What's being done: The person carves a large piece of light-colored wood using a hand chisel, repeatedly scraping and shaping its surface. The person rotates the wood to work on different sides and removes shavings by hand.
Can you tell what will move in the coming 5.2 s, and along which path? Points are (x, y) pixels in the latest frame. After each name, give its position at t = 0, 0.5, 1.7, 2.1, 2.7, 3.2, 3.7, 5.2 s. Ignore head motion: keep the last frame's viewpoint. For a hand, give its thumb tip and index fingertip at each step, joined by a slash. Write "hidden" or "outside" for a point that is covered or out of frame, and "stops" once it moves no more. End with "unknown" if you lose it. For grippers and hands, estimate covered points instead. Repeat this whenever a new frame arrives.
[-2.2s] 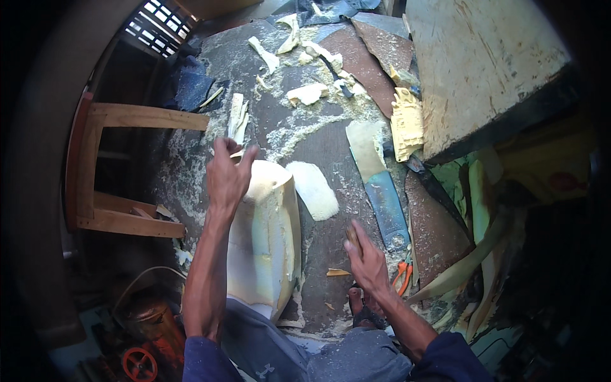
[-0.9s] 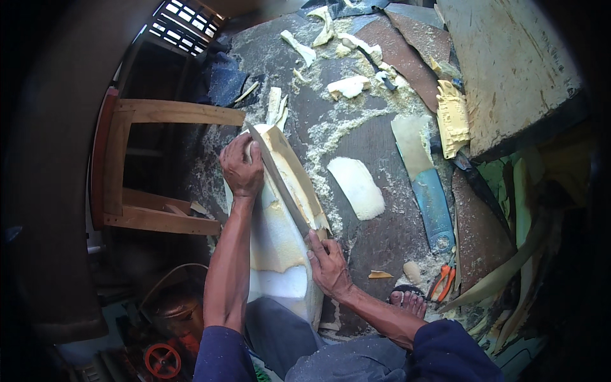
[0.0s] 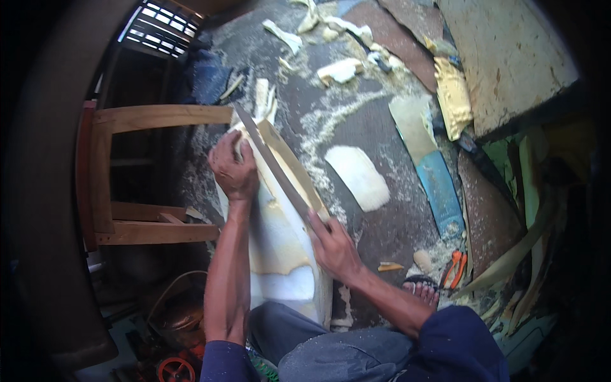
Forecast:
large pale foam seat block: (281, 224) (281, 225) (273, 211) (277, 211) (277, 214) stops
long knife with wooden handle: (279, 175) (283, 173) (271, 145) (272, 143) (274, 141) (276, 139) (283, 151) (410, 190)
left hand: (244, 142)/(237, 133) (243, 143)/(238, 134) (256, 156)/(255, 138) (256, 156)/(255, 137) (265, 154)/(262, 133) (264, 153)/(259, 132) (265, 150)/(261, 130) (246, 110)/(228, 105)
right hand: (319, 245)/(316, 218) (323, 239)/(319, 211) (316, 222)/(314, 192) (309, 213)/(309, 180) (309, 204)/(309, 174) (308, 200)/(308, 174) (307, 191)/(307, 169) (403, 208)/(410, 186)

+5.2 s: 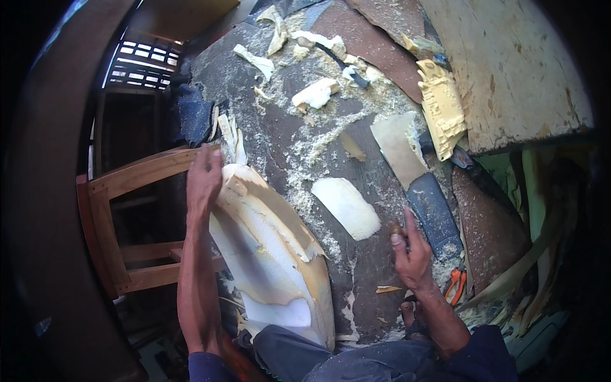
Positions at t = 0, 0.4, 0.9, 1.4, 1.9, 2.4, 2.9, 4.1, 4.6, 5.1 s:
large pale foam seat block: (274, 253) (273, 260) (272, 253) (272, 300) (271, 314) (282, 302) (281, 286) (282, 295) (282, 286) (279, 281)
long knife with wooden handle: (397, 222) (433, 144) (410, 95) (410, 95) (410, 95) (410, 95) hidden hidden hidden hidden
wide flat bluish metal rasp: (434, 212) (434, 212) (424, 198) (440, 204) (248, 219) (252, 199) (271, 210) (236, 249) (232, 195) (297, 150)
left hand: (227, 154)/(212, 147) (254, 169)/(233, 152) (340, 293)/(335, 284) (328, 353)/(316, 350) (302, 329)/(267, 304) (318, 343)/(309, 324) (321, 349)/(316, 329) (313, 356)/(308, 336) (317, 354)/(309, 334) (320, 352)/(310, 334)
right hand: (394, 236)/(401, 210) (448, 216)/(465, 190) (429, 233)/(435, 202) (453, 242)/(451, 220) (345, 236)/(313, 214) (324, 194)/(274, 207) (324, 207)/(282, 216) (307, 202)/(268, 211) (307, 195)/(271, 201) (337, 163)/(319, 144)

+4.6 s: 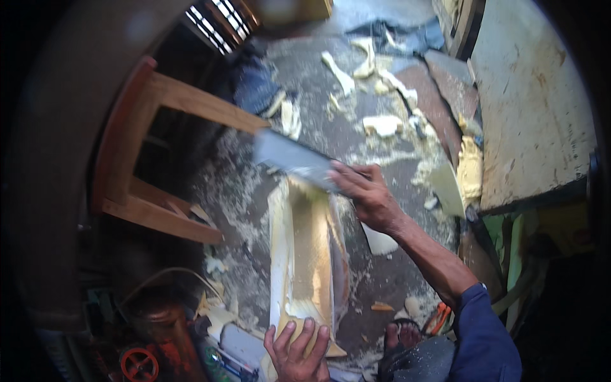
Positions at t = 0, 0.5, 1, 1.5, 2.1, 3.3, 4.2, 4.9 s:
large pale foam seat block: (304, 272) (306, 265) (305, 270) (318, 271) (314, 279) (326, 288) (338, 302) (339, 307)
wide flat bluish metal rasp: (310, 165) (368, 158) (396, 182) (396, 182) (391, 150) (372, 246) (428, 186) (419, 224)
left hand: (315, 352)/(321, 326) (318, 350)/(325, 325) (319, 349)/(329, 321) (329, 350)/(342, 324) (311, 335)/(339, 312) (322, 347)/(349, 332) (333, 359)/(362, 343) (332, 361)/(365, 353)
right hand: (353, 199)/(327, 189) (380, 185)/(373, 163) (335, 230)/(344, 247) (345, 219)/(343, 226) (395, 178)/(395, 146) (411, 217)/(385, 202) (432, 228)/(401, 216) (424, 264)/(395, 250)

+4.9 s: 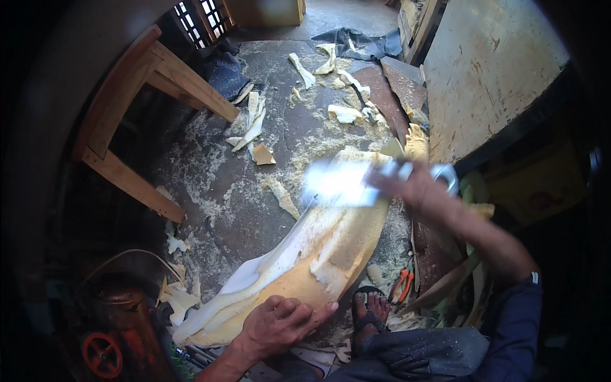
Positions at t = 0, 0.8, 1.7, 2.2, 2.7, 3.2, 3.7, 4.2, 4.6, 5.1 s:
large pale foam seat block: (305, 260) (312, 260) (307, 269) (306, 266) (306, 267) (304, 269) (311, 269) (283, 238) (282, 237) (277, 223)
wide flat bluish metal rasp: (372, 182) (392, 159) (361, 224) (381, 212) (379, 208) (380, 205) (401, 171) (392, 178) (323, 155) (313, 191)
left hand: (306, 321)/(339, 306) (307, 331)/(333, 310) (309, 336)/(339, 322) (306, 334)/(336, 319) (310, 333)/(338, 316) (313, 339)/(340, 321) (316, 341)/(340, 328) (354, 295)/(366, 271) (264, 271)/(239, 257) (299, 243)/(284, 218)
right hand: (381, 216)/(352, 204) (402, 215)/(369, 200) (394, 226)/(358, 221) (409, 211)/(381, 204) (418, 193)/(386, 178) (407, 223)/(376, 211) (431, 198)/(404, 175) (387, 207)/(393, 181) (323, 169)/(324, 158) (317, 220)/(310, 199)

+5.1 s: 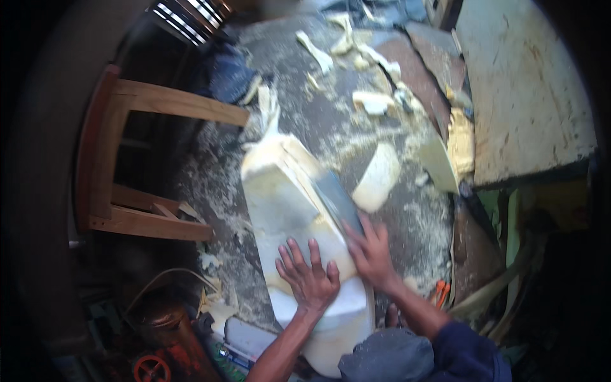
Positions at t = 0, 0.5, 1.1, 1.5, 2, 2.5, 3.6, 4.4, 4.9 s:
wide flat bluish metal rasp: (342, 210) (291, 153) (305, 160) (280, 132) (333, 189) (302, 140) (312, 138) (352, 200) (298, 136)
left hand: (331, 261)/(312, 240) (331, 265)/(310, 242) (334, 266)/(314, 243) (334, 267)/(314, 244) (337, 267)/(318, 245) (341, 264)/(322, 241) (344, 262)/(325, 238) (343, 264)/(325, 242) (337, 265)/(319, 242)
right hand: (349, 239)/(340, 217) (327, 223)/(319, 201) (322, 203)/(313, 183) (309, 185)/(302, 168) (334, 208)/(328, 189) (323, 179)/(318, 162) (328, 177)/(327, 159) (349, 215)/(347, 198) (320, 189)/(317, 172)

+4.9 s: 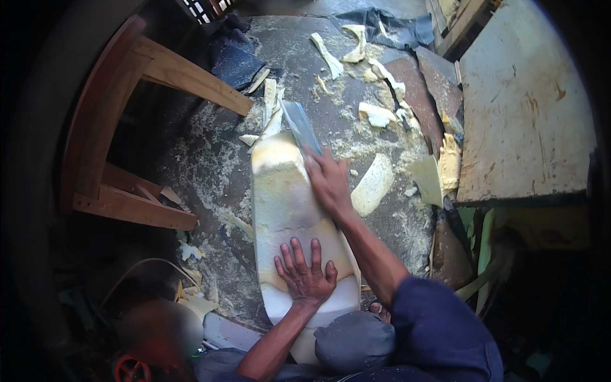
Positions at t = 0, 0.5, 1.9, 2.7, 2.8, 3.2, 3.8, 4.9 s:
wide flat bluish metal rasp: (305, 136) (339, 201) (314, 130) (337, 202) (351, 211) (342, 189) (352, 203) (361, 226)
right hand: (322, 189)/(317, 173) (338, 223)/(334, 205) (320, 158)/(312, 144) (341, 227)/(338, 209) (350, 235)/(346, 218) (352, 250)/(349, 233) (356, 237)/(355, 220) (363, 247)/(361, 233)

